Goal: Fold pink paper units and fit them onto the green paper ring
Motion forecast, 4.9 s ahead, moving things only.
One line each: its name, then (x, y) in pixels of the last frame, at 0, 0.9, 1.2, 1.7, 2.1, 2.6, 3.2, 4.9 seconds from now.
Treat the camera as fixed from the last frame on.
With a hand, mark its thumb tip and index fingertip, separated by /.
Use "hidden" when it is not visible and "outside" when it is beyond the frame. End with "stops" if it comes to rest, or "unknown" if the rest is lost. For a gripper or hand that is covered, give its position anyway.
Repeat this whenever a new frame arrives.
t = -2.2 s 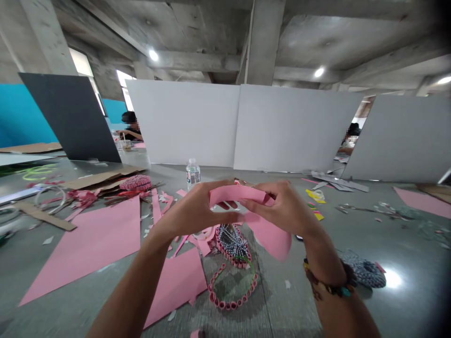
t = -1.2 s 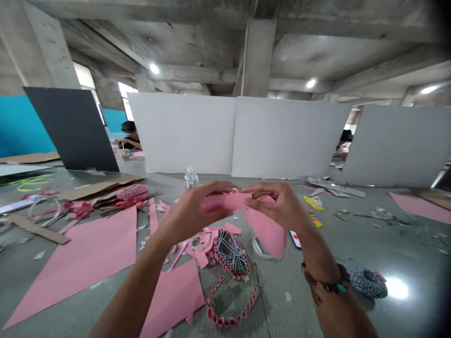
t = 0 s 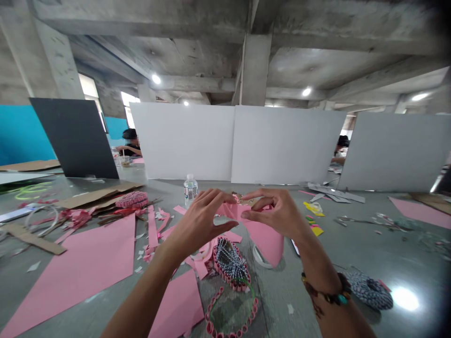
pink paper sheet: (262, 235) (261, 239) (261, 239) (261, 240) (262, 243) (259, 241) (256, 242) (261, 236)
left hand: (237, 223)/(235, 206) (228, 222)/(230, 214) (231, 222)/(225, 216) (231, 218)/(228, 215) (230, 220)/(224, 206) (232, 213)/(233, 214) (232, 210)/(232, 213) (229, 204)/(207, 217)
right hand: (242, 216)/(241, 201) (239, 213)/(232, 201) (239, 212)/(232, 201) (241, 209)/(233, 201) (243, 214)/(230, 202) (236, 213)/(230, 211) (237, 209)/(231, 209) unknown

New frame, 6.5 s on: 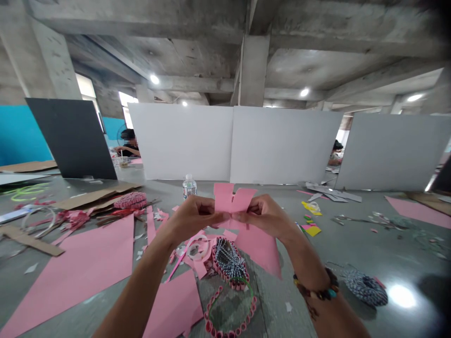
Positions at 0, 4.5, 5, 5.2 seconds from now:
pink paper sheet: (256, 240) (256, 264) stops

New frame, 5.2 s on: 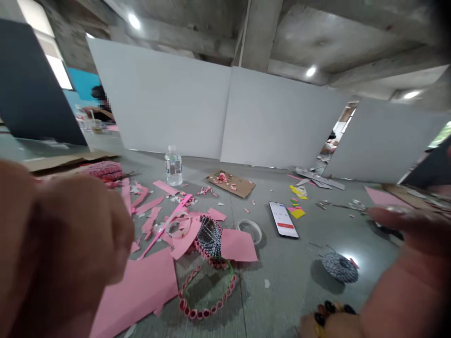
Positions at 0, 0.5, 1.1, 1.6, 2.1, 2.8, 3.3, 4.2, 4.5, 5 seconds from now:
small pink paper piece: hidden (205, 211) (200, 202) (216, 176) (214, 181) (220, 170) (214, 184) (217, 183) (217, 187) (213, 190)

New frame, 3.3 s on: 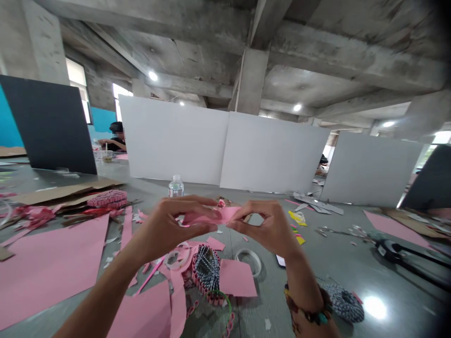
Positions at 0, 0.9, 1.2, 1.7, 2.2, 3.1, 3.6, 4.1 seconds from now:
left hand: (217, 225)/(218, 217) (218, 225)/(210, 231) (216, 225)/(209, 232) (214, 225)/(208, 231) (216, 227)/(215, 225) (216, 225)/(217, 219) (210, 213)/(205, 214) (210, 221)/(207, 221)
right hand: (230, 224)/(231, 226) (226, 225)/(226, 217) (227, 226)/(226, 226) (227, 231)/(225, 227) (224, 232)/(235, 217) (229, 220)/(235, 220) (230, 217)/(241, 219) (208, 221)/(210, 220)

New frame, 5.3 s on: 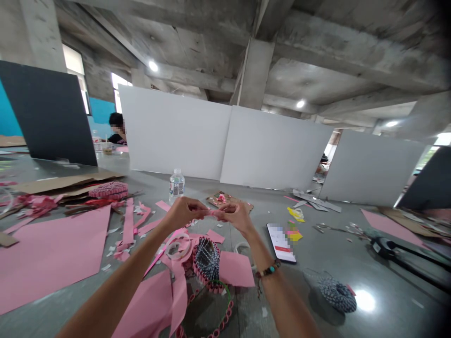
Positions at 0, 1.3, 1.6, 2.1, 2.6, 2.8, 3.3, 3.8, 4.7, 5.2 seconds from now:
small pink paper piece: (213, 213) (209, 210) (211, 210) (210, 212) (210, 213) (213, 214) (212, 210) (212, 209) (214, 207) (211, 200)
left hand: (210, 212)/(208, 213) (202, 206)/(199, 211) (208, 212)/(210, 209) (211, 214)/(210, 214) (205, 218)/(209, 217) (206, 218)/(209, 216) (202, 212)/(205, 211) (200, 205)/(200, 205) (205, 210)/(208, 212) (202, 204)/(204, 197)
right hand: (214, 213)/(217, 213) (220, 211)/(216, 211) (217, 214)/(213, 211) (213, 213)/(214, 212) (213, 216)/(215, 212) (214, 216)/(218, 213) (219, 213)/(224, 212) (220, 212)/(225, 210) (223, 210)/(227, 206) (221, 209)/(218, 197)

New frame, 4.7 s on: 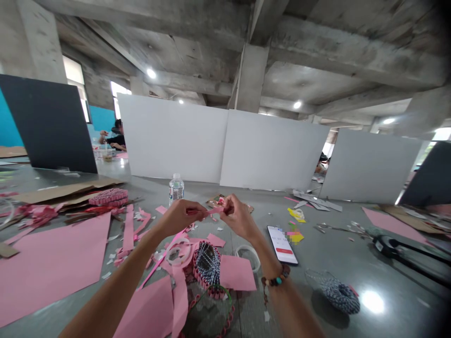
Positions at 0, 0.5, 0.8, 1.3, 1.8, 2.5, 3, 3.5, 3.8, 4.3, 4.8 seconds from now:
left hand: (203, 214)/(207, 216) (200, 208)/(202, 201) (204, 210)/(209, 201) (208, 211)/(209, 211) (203, 212)/(203, 214) (205, 209)/(207, 205) (197, 209)/(197, 211) (203, 206)/(206, 198) (207, 209)/(213, 208) (206, 213)/(211, 214) (204, 210)/(208, 209)
right hand: (222, 213)/(226, 209) (219, 213)/(217, 201) (214, 213)/(209, 211) (214, 212)/(211, 214) (213, 212)/(206, 217) (218, 211)/(211, 212) (220, 210)/(214, 211) (218, 210)/(213, 213) (211, 211)/(206, 213) (214, 212)/(213, 217) (214, 212)/(209, 202)

